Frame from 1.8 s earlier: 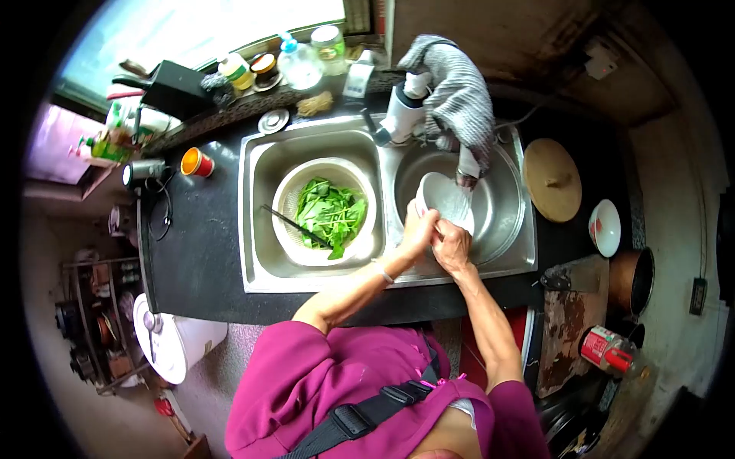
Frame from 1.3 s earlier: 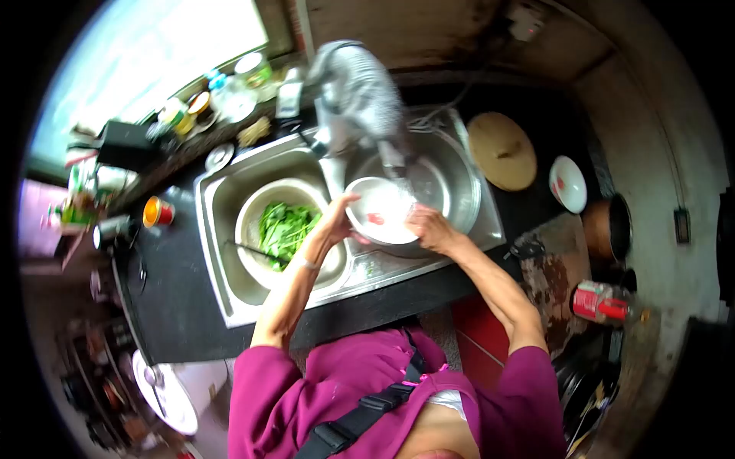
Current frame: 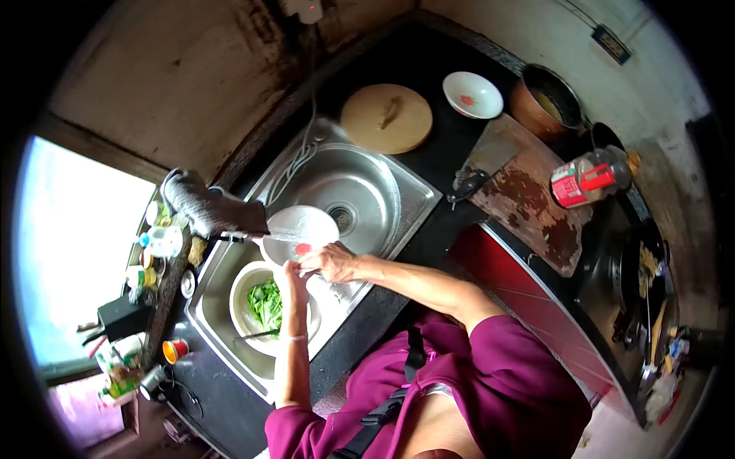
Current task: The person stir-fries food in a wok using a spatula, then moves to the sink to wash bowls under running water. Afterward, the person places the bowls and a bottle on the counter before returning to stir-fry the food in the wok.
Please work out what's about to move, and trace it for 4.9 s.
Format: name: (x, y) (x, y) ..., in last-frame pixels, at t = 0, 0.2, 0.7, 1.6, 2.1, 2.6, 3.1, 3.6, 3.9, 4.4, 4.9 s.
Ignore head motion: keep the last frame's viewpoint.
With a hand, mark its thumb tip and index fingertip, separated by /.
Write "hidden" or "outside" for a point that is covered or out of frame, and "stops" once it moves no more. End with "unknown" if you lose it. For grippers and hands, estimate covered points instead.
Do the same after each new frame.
white bowl with red flower: (299, 236) (297, 240) (273, 239) (276, 263) (271, 255) (288, 272) (269, 253) (286, 266) (300, 263) (308, 272) (297, 288)
larger white bowl with red flower: (473, 95) (473, 95) (473, 95) (473, 95) (473, 95) (473, 95) (473, 95) (473, 95) (472, 94) (430, 106) (359, 197)
black faucet lever: (226, 239) (226, 239) (226, 239) (206, 239) (214, 235) (218, 239) (222, 244) hidden hidden hidden hidden
left hand: (291, 261)/(294, 258) (279, 261)/(274, 247) (260, 274)/(251, 244) (269, 292)/(258, 279) (265, 282)/(252, 272) (274, 297)/(256, 278) (259, 278)/(246, 263) (273, 288)/(256, 275) (292, 287)/(273, 274) (295, 303)/(280, 288) (283, 320)/(274, 303)
right hand: (318, 269)/(299, 268) (332, 245)/(307, 236) (351, 256)/(344, 248) (211, 240)/(201, 238) (211, 244)/(218, 242) (214, 242)/(214, 239) (280, 309)/(270, 299) (473, 112)/(468, 118) (472, 108)/(469, 108) (471, 128)/(462, 129) (415, 205)/(416, 178)

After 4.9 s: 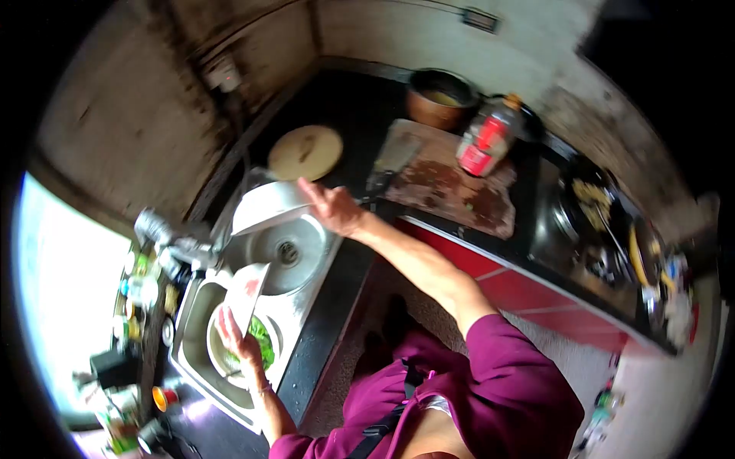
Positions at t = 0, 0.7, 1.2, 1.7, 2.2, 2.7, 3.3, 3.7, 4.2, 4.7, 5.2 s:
white bowl with red flower: (246, 297) (399, 203) (432, 162) (438, 165) stops
larger white bowl with red flower: (273, 207) (493, 215) (503, 204) stops
oil bottle with red label and handle: (488, 137) (488, 137) (488, 137) (488, 137) (488, 137) (494, 133) (485, 136) (536, 103) (677, 264) (658, 362) (673, 352)
left hand: (237, 325)/(225, 305) (377, 226)/(373, 216) (406, 171)/(403, 174) (437, 156)/(411, 143) (522, 103)/(516, 88) (521, 91)/(515, 82) (502, 125)/(503, 128) (558, 93)/(556, 97) (698, 258)/(697, 258) (675, 352)/(669, 359) (683, 348)/(679, 353)
right hand: (314, 200)/(305, 177) (510, 235)/(503, 239) (525, 223)/(514, 232) (533, 264)/(527, 258) (516, 258)/(510, 253) (507, 259)/(505, 251) (504, 277)/(503, 269) (524, 314)/(523, 303) (599, 386)/(600, 382) (657, 395)/(660, 392) (680, 386)/(681, 383)

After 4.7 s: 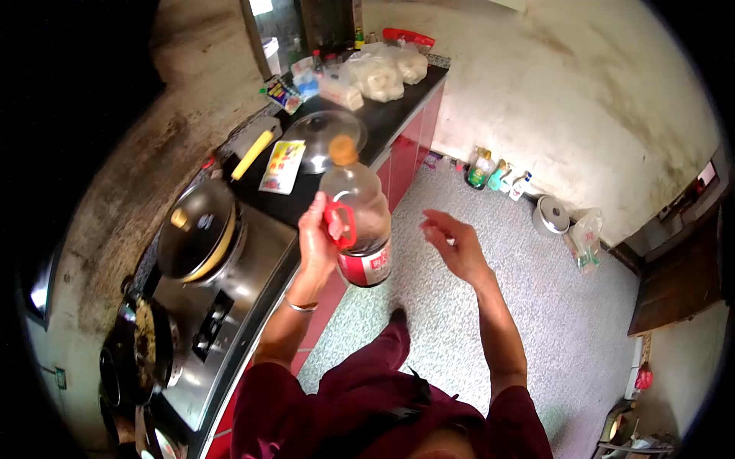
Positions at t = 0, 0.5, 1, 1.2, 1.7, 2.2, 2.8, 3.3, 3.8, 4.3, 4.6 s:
oil bottle with red label and handle: (355, 218) (397, 114) (343, 76) (320, 75) (308, 86) stops
left hand: (316, 194)/(331, 214) (390, 91)/(397, 102) (338, 57)/(347, 62) (314, 58)/(323, 61) (306, 69)/(313, 73) (307, 68)/(314, 72) (308, 69)/(316, 74) (312, 70)/(302, 74) (347, 88)/(333, 81) (386, 148)/(372, 152) (401, 250)/(381, 221)
right hand: (429, 232)/(428, 215) (467, 94)/(463, 90) (402, 40)/(397, 38) (368, 28)/(362, 28) (309, 34)/(304, 35) (284, 59)/(287, 65) (285, 61)/(281, 67) (304, 25)/(296, 29) (333, 47)/(323, 45) (404, 128)/(385, 128) (450, 205)/(422, 223)

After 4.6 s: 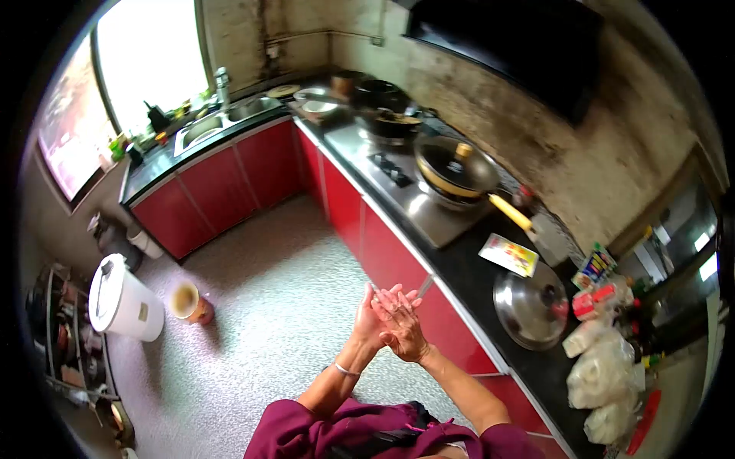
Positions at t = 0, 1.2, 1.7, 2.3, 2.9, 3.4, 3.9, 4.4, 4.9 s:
left hand: (367, 283)/(403, 285) (209, 182)/(208, 172) (187, 157)/(187, 155) (178, 159)/(177, 159) (195, 152)/(198, 151) (242, 155)/(249, 149) (298, 166)/(307, 162) (271, 143)/(275, 141) (201, 133)/(202, 135)
right hand: (379, 333)/(376, 301) (252, 180)/(253, 177) (230, 152)/(231, 151) (208, 156)/(206, 155) (220, 162)/(223, 159) (265, 165)/(265, 164) (327, 207)/(330, 202) (308, 195)/(313, 194) (243, 145)/(245, 146)

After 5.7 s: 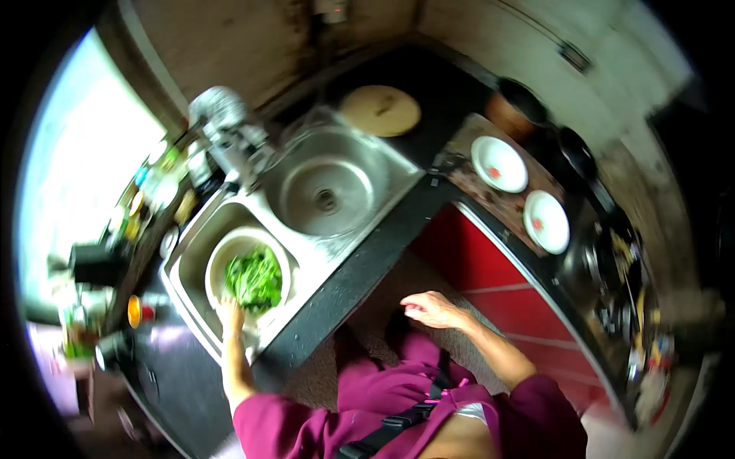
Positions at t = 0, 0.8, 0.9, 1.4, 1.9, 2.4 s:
black chopsticks: hidden (374, 283) (475, 301) (627, 369) (666, 324) (642, 275)
metal spatula with dark handle: (631, 294) (631, 294) (631, 294) (631, 294) (633, 292) (647, 266)
left hand: (237, 308)/(236, 302) (343, 298)/(334, 300) (445, 317)/(437, 318) (610, 358)/(610, 342) (643, 316)/(640, 322) (661, 288)/(659, 290)
right hand: (408, 314)/(404, 304) (435, 344)/(432, 327) (486, 336)/(477, 315) (636, 374)/(633, 371) (671, 316)/(667, 312) (648, 269)/(644, 271)

